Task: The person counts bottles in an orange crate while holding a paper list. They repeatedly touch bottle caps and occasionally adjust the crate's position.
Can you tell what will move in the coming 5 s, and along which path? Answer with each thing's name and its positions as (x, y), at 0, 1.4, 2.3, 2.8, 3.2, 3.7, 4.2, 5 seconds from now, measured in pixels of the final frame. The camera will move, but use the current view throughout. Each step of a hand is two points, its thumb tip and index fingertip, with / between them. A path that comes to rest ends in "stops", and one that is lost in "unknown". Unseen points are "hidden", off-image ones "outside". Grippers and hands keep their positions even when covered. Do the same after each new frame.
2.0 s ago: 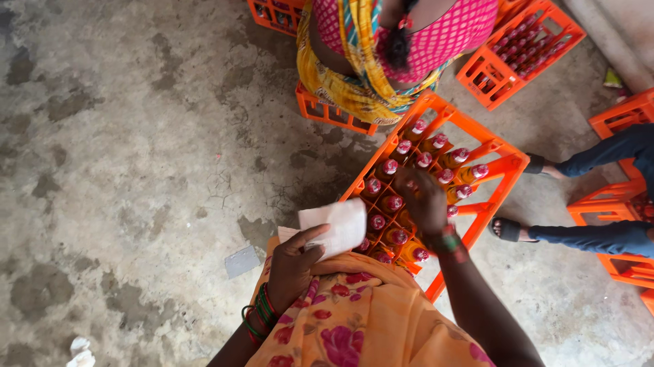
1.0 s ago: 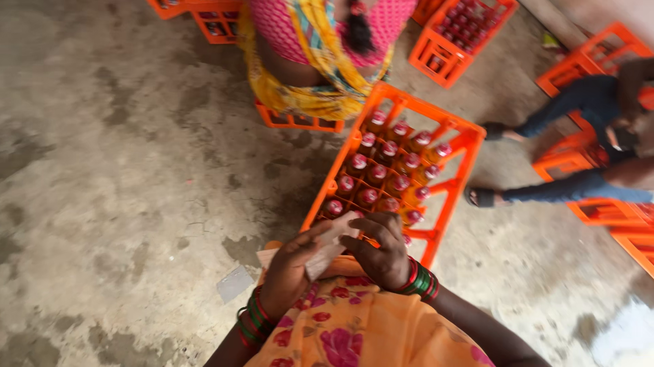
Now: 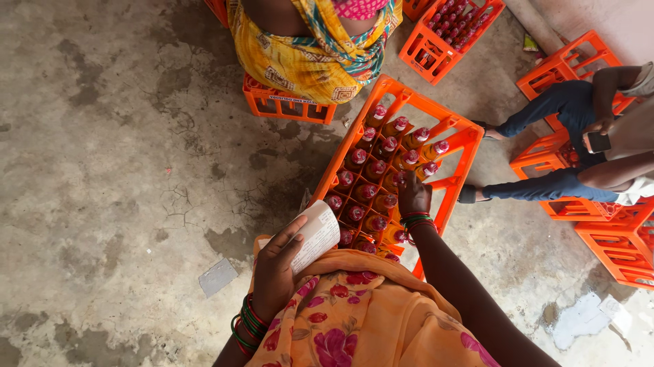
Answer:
white printed paper sheets: (315, 234) (325, 231) (248, 200) (217, 198) (206, 189) (225, 187) (254, 169) (324, 209)
left hand: (300, 240)/(307, 218) (310, 234)/(326, 219) (222, 192)/(233, 171) (201, 204)/(212, 184) (183, 192)/(201, 175) (199, 184)/(210, 181) (238, 187)/(247, 171) (292, 229)/(303, 213)
right hand: (399, 183)/(407, 173) (358, 229)/(354, 213) (402, 189)/(411, 180) (413, 193)/(429, 185) (418, 194)/(433, 192) (415, 193)/(432, 187) (405, 179)/(408, 166) (325, 232)/(322, 208)

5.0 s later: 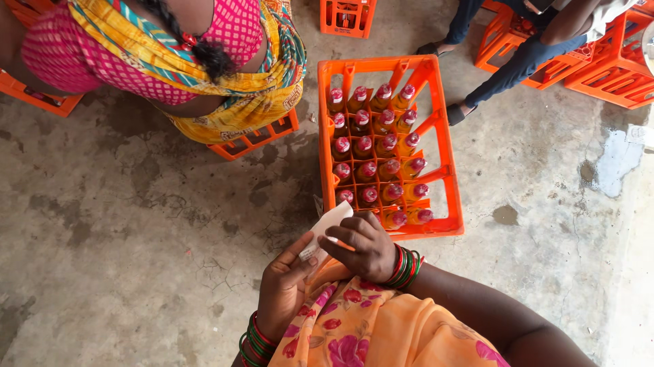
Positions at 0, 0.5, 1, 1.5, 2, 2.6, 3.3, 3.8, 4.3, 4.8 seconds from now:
white printed paper sheets: (326, 228) (329, 250) (324, 269) (327, 255) (313, 256) (299, 259) (289, 275) (286, 270) (286, 270) (287, 278)
left hand: (309, 262)/(312, 239) (312, 280)/(305, 259) (311, 306)/(306, 286) (314, 289)/(309, 271) (307, 291)/(300, 269) (309, 293)/(297, 262) (284, 311)/(267, 288) (283, 306)/(267, 283) (281, 307)/(265, 286) (284, 311)/(275, 293)
right hand: (338, 252)/(321, 236) (385, 162)/(382, 155) (376, 152)/(369, 135) (365, 158)/(360, 146) (372, 151)/(360, 145) (312, 302)/(304, 292) (354, 168)/(349, 157) (352, 168)/(350, 158) (347, 177)/(340, 158) (356, 170)/(342, 165)

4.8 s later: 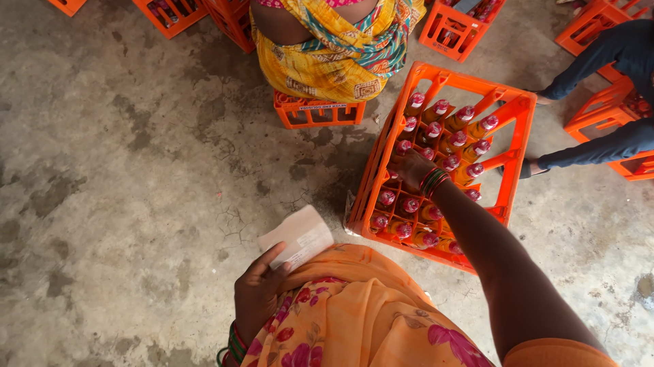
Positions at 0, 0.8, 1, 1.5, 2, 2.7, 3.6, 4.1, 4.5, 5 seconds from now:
white printed paper sheets: (300, 238) (326, 233) (330, 231) (327, 233) (317, 233) (315, 237) (306, 232) (306, 235) (300, 232) (308, 234)
left hand: (286, 265)/(284, 246) (331, 259)/(336, 235) (326, 250)/(332, 226) (321, 254)/(328, 226) (324, 253)/(327, 237) (318, 263)/(321, 232) (294, 250)/(294, 226) (295, 252)/(293, 227) (293, 254)/(296, 229) (301, 259)/(299, 241)
right hand: (400, 177)/(388, 167) (349, 237)/(345, 220) (351, 238)/(341, 228) (338, 249)/(342, 243) (345, 243)/(340, 229) (343, 267)/(329, 243) (442, 190)/(452, 179) (443, 187)/(453, 177) (437, 190)/(446, 173) (448, 184)/(446, 174)

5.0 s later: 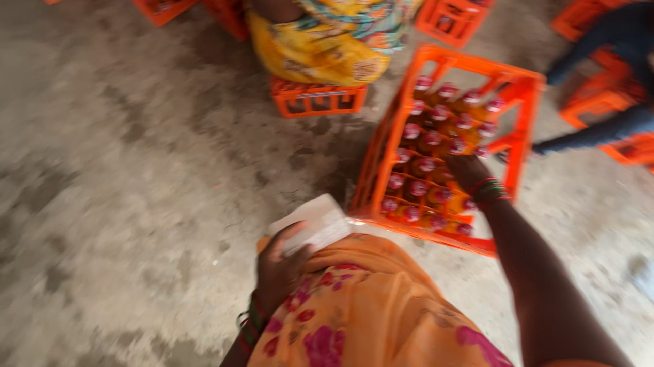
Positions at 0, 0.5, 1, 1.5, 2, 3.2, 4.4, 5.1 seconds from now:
white printed paper sheets: (316, 224) (322, 223) (324, 215) (335, 220) (326, 223) (306, 205) (292, 201) (285, 204)
left hand: (309, 250)/(307, 231) (319, 243)/(325, 223) (316, 251)/(331, 221) (303, 241)/(330, 215) (281, 229)/(327, 212) (259, 200)/(300, 188) (248, 209)/(282, 190) (265, 221)/(268, 199)
right hand: (446, 171)/(445, 161) (361, 219)/(355, 202) (362, 223)/(353, 211) (358, 218)/(360, 204) (348, 222)/(351, 207) (439, 189)/(444, 185) (459, 181)/(477, 176) (457, 183)/(468, 175)

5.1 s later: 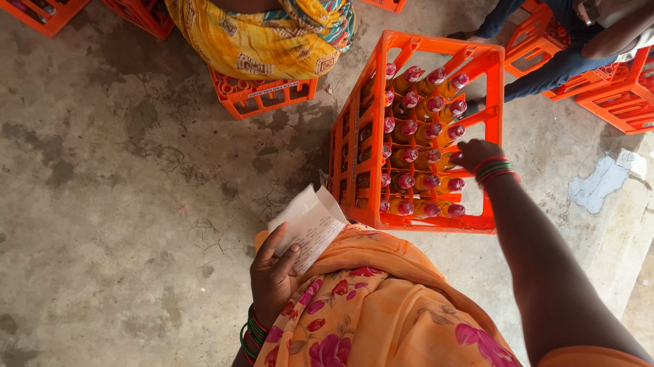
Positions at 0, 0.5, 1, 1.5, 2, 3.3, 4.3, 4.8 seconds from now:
white printed paper sheets: (310, 226) (296, 217) (346, 213) (335, 219) (355, 218) (348, 221) (351, 224) (352, 227)
left hand: (293, 250)/(289, 226) (303, 256)/(294, 236) (337, 235)/(334, 210) (338, 240)/(338, 212) (352, 240)/(347, 210) (340, 247)/(326, 221) (339, 257)/(327, 225) (341, 259)/(333, 231)
right hand: (452, 158)/(461, 148) (462, 154)/(460, 148) (381, 207)/(374, 204) (362, 236)/(355, 220) (385, 232)/(381, 224) (438, 174)/(443, 167) (435, 174)/(446, 165) (445, 176)/(443, 163)

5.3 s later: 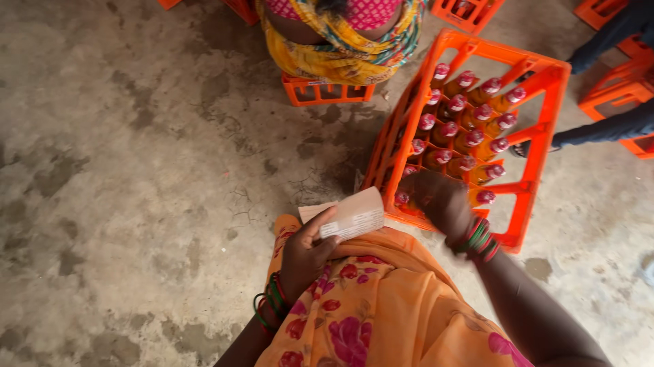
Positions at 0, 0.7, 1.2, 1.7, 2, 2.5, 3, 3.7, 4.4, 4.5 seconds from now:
white printed paper sheets: (349, 216) (337, 215) (328, 213) (327, 211) (330, 208) (337, 216) (332, 209) (328, 220) (316, 221) (315, 220)
left hand: (336, 238)/(331, 208) (322, 238)/(317, 207) (317, 239)/(308, 208) (316, 239)/(306, 207) (319, 235)/(309, 204) (324, 238)/(319, 212) (330, 241)/(332, 218) (327, 243)/(332, 211) (306, 238)/(305, 210) (305, 238)/(304, 210)
right hand: (414, 196)/(407, 187) (421, 178)/(421, 172) (431, 186)/(433, 173) (431, 184)/(433, 170) (429, 185)/(432, 165) (441, 185)/(422, 168) (384, 209)/(384, 193) (354, 235)/(344, 224) (404, 182)/(402, 166) (404, 181)/(403, 165)

